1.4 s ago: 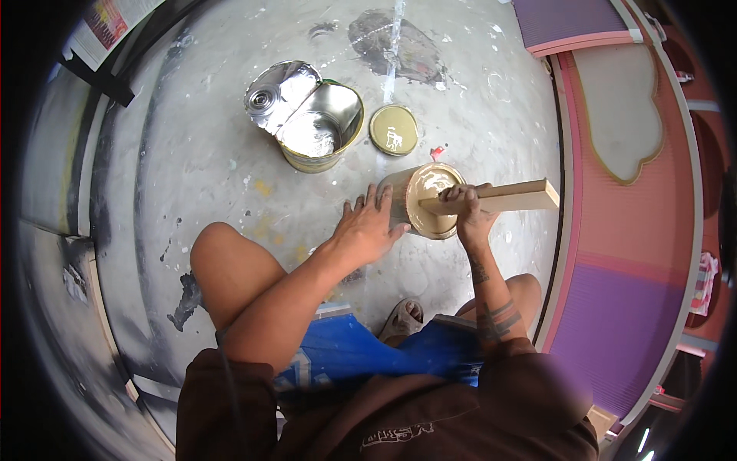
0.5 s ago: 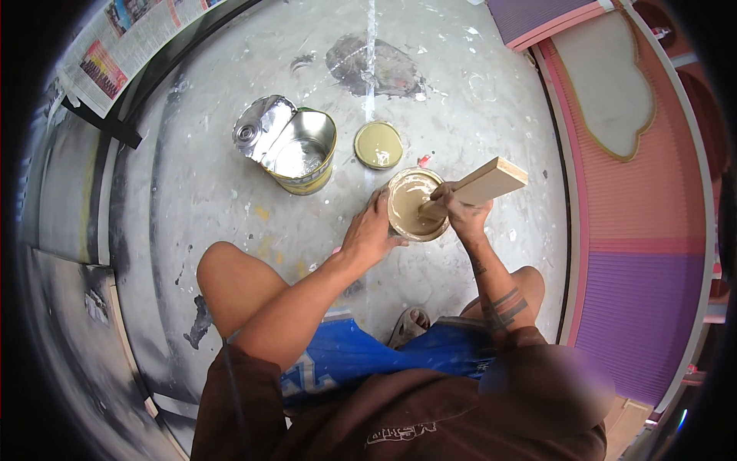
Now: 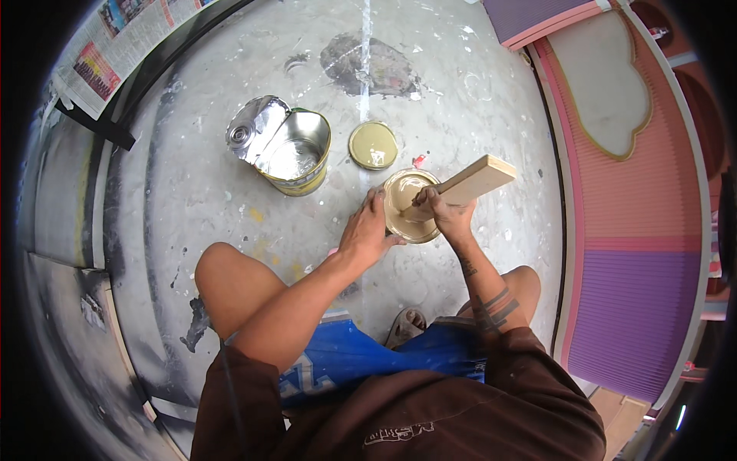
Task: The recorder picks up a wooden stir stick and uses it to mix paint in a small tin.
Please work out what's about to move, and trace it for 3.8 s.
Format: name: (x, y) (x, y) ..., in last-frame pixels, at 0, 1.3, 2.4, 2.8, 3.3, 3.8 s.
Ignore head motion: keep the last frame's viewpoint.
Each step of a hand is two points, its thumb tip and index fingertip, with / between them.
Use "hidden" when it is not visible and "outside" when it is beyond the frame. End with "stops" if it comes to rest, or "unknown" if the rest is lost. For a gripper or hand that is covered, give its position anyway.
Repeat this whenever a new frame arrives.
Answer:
flat wooden stir stick: (461, 188) (469, 185) (493, 176) (539, 193) (523, 205) (525, 204)
right hand: (432, 186)/(432, 187) (440, 182)/(438, 183) (475, 159)/(470, 167) (589, 169)/(575, 171) (594, 196)/(583, 193) (602, 205)/(591, 203)

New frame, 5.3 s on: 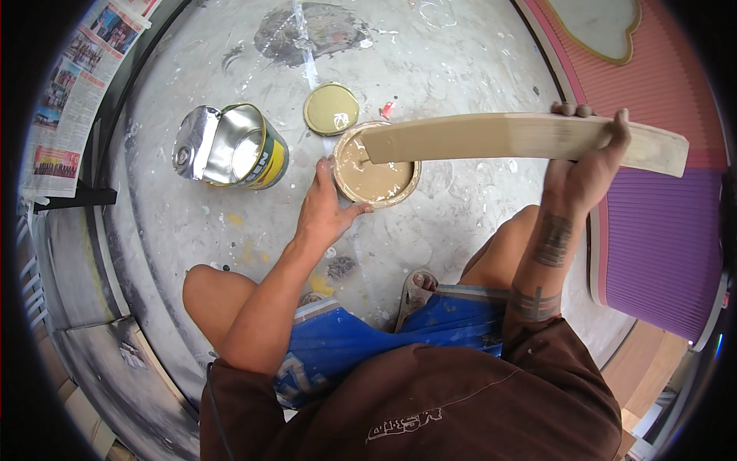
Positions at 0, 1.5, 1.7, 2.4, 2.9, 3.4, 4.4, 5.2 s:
flat wooden stir stick: (525, 136) (523, 126) (536, 128) (558, 122) (546, 119) (535, 120) (486, 128) (459, 111)
right hand: (625, 114)/(602, 112) (604, 92)/(584, 94) (639, 113)/(620, 113) (681, 169)/(661, 153) (669, 156)/(649, 144) (663, 150)/(642, 137) (481, 97)/(466, 104) (411, 199)/(415, 166)

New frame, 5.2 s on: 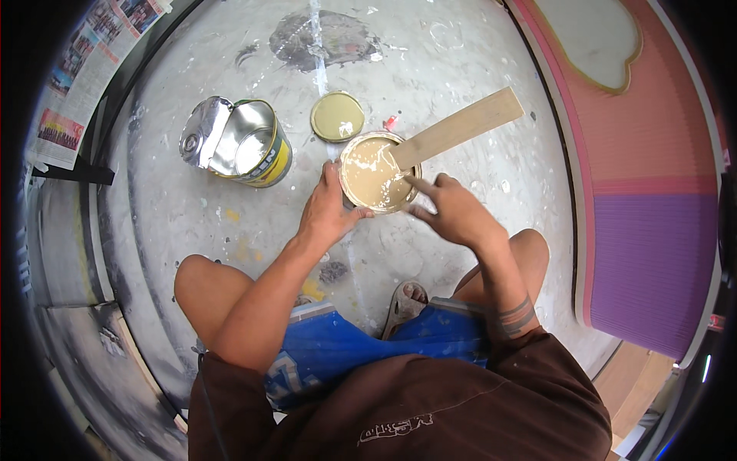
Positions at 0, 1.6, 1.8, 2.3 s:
left hand: (369, 209)/(338, 162) (364, 195)/(326, 141) (353, 167)/(316, 130) (324, 160)/(296, 143)
right hand: (411, 208)/(416, 177) (481, 175)/(461, 166) (485, 178)/(462, 166) (508, 172)/(465, 150)

